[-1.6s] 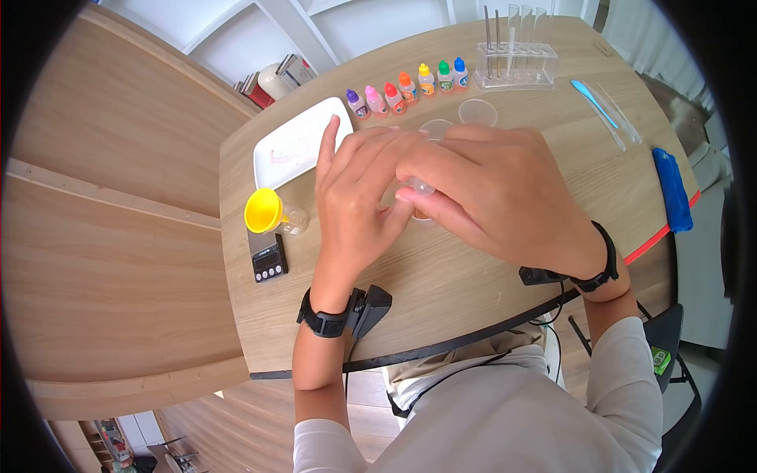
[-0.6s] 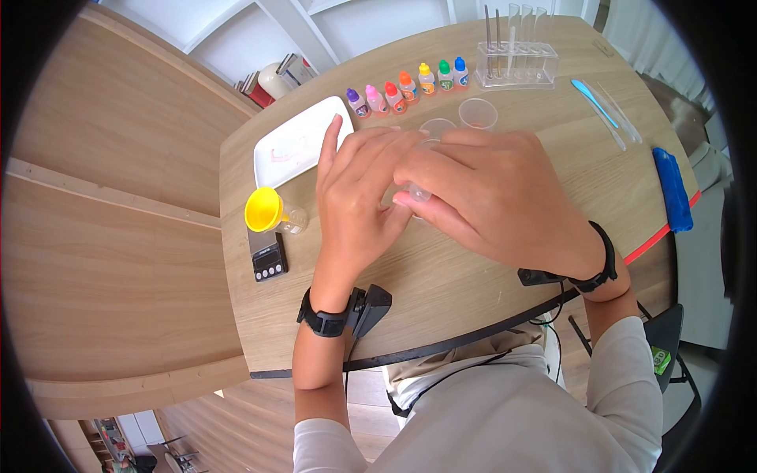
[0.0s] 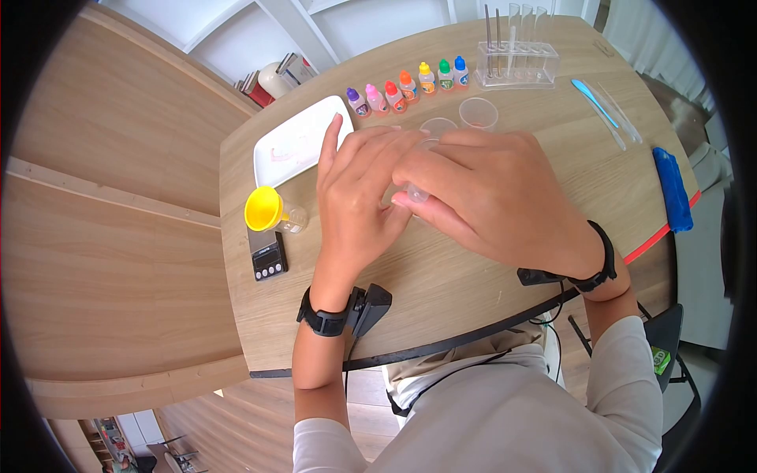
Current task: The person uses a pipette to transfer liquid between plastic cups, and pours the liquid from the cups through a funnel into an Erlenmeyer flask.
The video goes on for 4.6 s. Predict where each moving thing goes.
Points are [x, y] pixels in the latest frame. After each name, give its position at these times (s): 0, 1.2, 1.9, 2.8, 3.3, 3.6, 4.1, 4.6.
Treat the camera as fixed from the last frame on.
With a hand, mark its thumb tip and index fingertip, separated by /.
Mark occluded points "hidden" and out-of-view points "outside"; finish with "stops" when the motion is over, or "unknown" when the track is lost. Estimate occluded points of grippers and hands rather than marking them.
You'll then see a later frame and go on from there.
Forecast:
clear plastic pipette: [416, 193] [410, 195] [416, 181] [419, 171] [418, 170] [417, 169] [412, 181] [423, 158]
left hand: [412, 181]/[425, 137] [410, 181]/[423, 141] [409, 183]/[418, 148] stops
right hand: [410, 200]/[416, 180] [406, 201]/[409, 182] [406, 191]/[406, 175] [411, 184]/[413, 163] [410, 184]/[415, 162] [410, 186]/[415, 162] [400, 191]/[408, 174] [408, 167]/[423, 156]

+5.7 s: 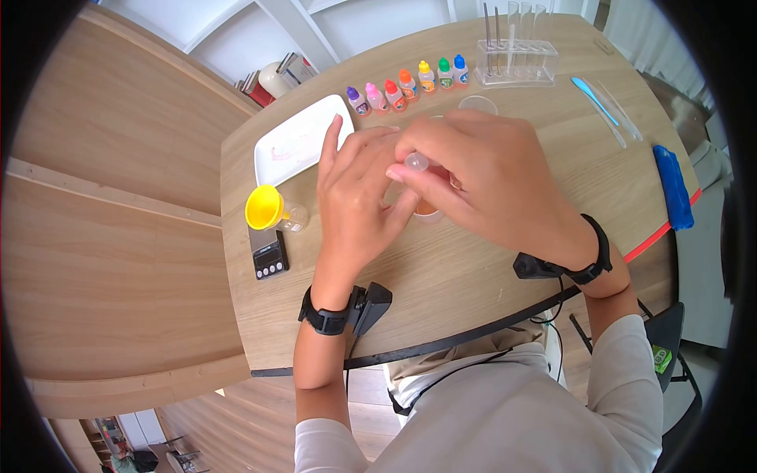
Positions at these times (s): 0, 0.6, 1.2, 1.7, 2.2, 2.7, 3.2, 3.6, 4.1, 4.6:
clear plastic pipette: [415, 163] [408, 168] [418, 149] [490, 96] [517, 72] [429, 101] [418, 112] [412, 122] [400, 178] [380, 211]
clear plastic graduated cylinder: [395, 190] [395, 195] [403, 185] [413, 166] [349, 171] [338, 203] [340, 205] [346, 207] [359, 214] [364, 227]
left hand: [415, 177]/[413, 146] [412, 180]/[415, 151] [421, 186]/[416, 150] [421, 182]/[415, 138] [369, 181]/[347, 152] [348, 206]/[324, 182] [351, 209]/[328, 185] [361, 212]/[339, 187] [368, 219]/[355, 188] [374, 224]/[363, 194]
right hand: [405, 170]/[419, 158] [401, 179]/[413, 163] [408, 157]/[420, 149] [526, 44]/[519, 56] [543, 30]/[536, 37] [411, 105]/[430, 109] [401, 110]/[421, 107] [403, 112]/[416, 112] [383, 192]/[401, 178] [376, 224]/[378, 206]

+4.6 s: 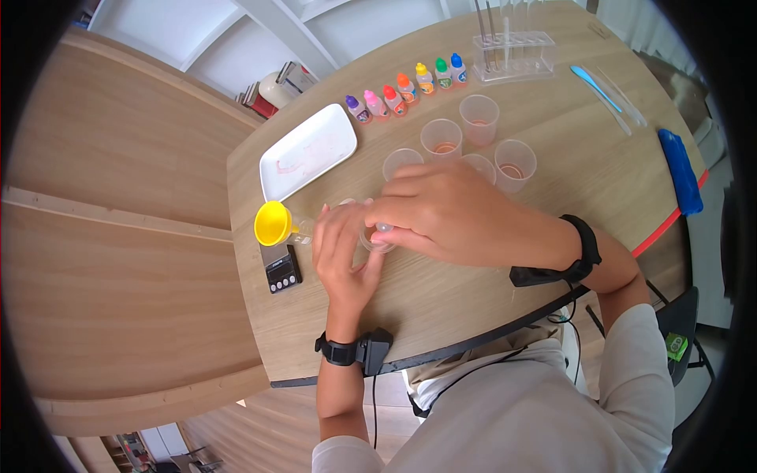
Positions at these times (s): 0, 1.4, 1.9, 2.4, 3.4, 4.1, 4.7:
clear plastic pipette: [384, 227] [374, 241] [380, 214] [380, 211] [465, 70] [456, 93] [413, 186]
clear plastic graduated cylinder: [371, 240] [370, 257] [378, 238] [376, 238] [367, 218] [364, 215] [371, 228]
left hand: [382, 236]/[368, 208] [389, 242]/[379, 216] [391, 241]/[377, 217] [386, 238]/[372, 209] [382, 223]/[360, 201] [377, 218]/[351, 194] [389, 227]/[372, 204]
right hand: [382, 240]/[382, 222] [376, 248]/[386, 239] [374, 229]/[379, 219] [377, 224]/[378, 212] [462, 38]/[476, 41] [435, 75]/[467, 76] [413, 181]/[425, 160]

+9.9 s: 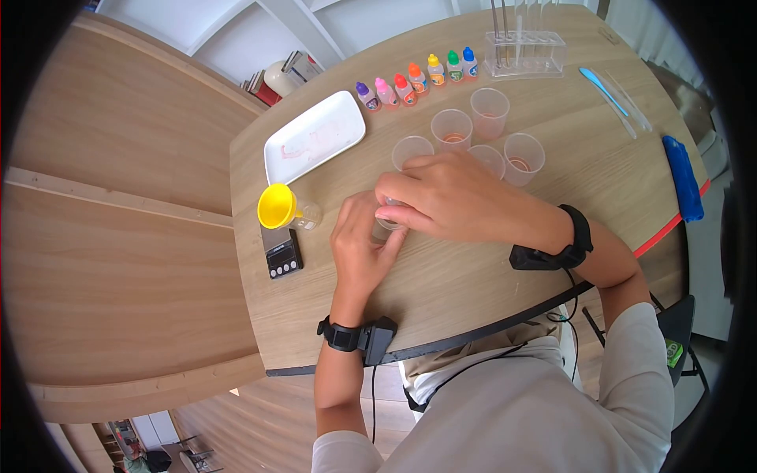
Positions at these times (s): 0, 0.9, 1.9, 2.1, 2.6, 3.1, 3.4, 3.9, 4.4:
clear plastic pipette: hidden [390, 205] [389, 199] [389, 199] [388, 199] [385, 199] [385, 198] [402, 173] [453, 91]
clear plastic graduated cylinder: hidden hidden [383, 227] [383, 227] [383, 227] [383, 228] [383, 228] [389, 213] [381, 206]

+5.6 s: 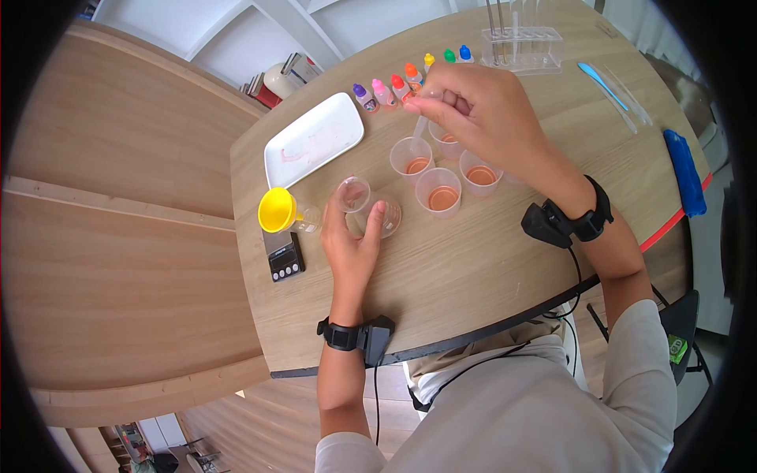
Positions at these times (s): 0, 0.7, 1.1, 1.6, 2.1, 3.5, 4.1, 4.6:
clear plastic pipette: [423, 117] [425, 112] [424, 119] [418, 125] [407, 146] [386, 212] [387, 205] [468, 65]
clear plastic graduated cylinder: [364, 203] [360, 204] [361, 205] [361, 205] [362, 204] [377, 225] [376, 221] [378, 210]
left hand: [377, 204]/[348, 180] [379, 203]/[346, 178] [378, 203]/[346, 179] [378, 203]/[348, 180] [379, 202]/[349, 181] [386, 217]/[375, 189] [387, 220]/[374, 189] [400, 213]/[376, 184]
right hand: [411, 106]/[432, 104] [418, 100]/[425, 96] [423, 111]/[430, 103] [403, 133]/[422, 124] [402, 164]/[417, 149] [385, 221]/[384, 205] [387, 213]/[388, 197] [465, 37]/[481, 44]

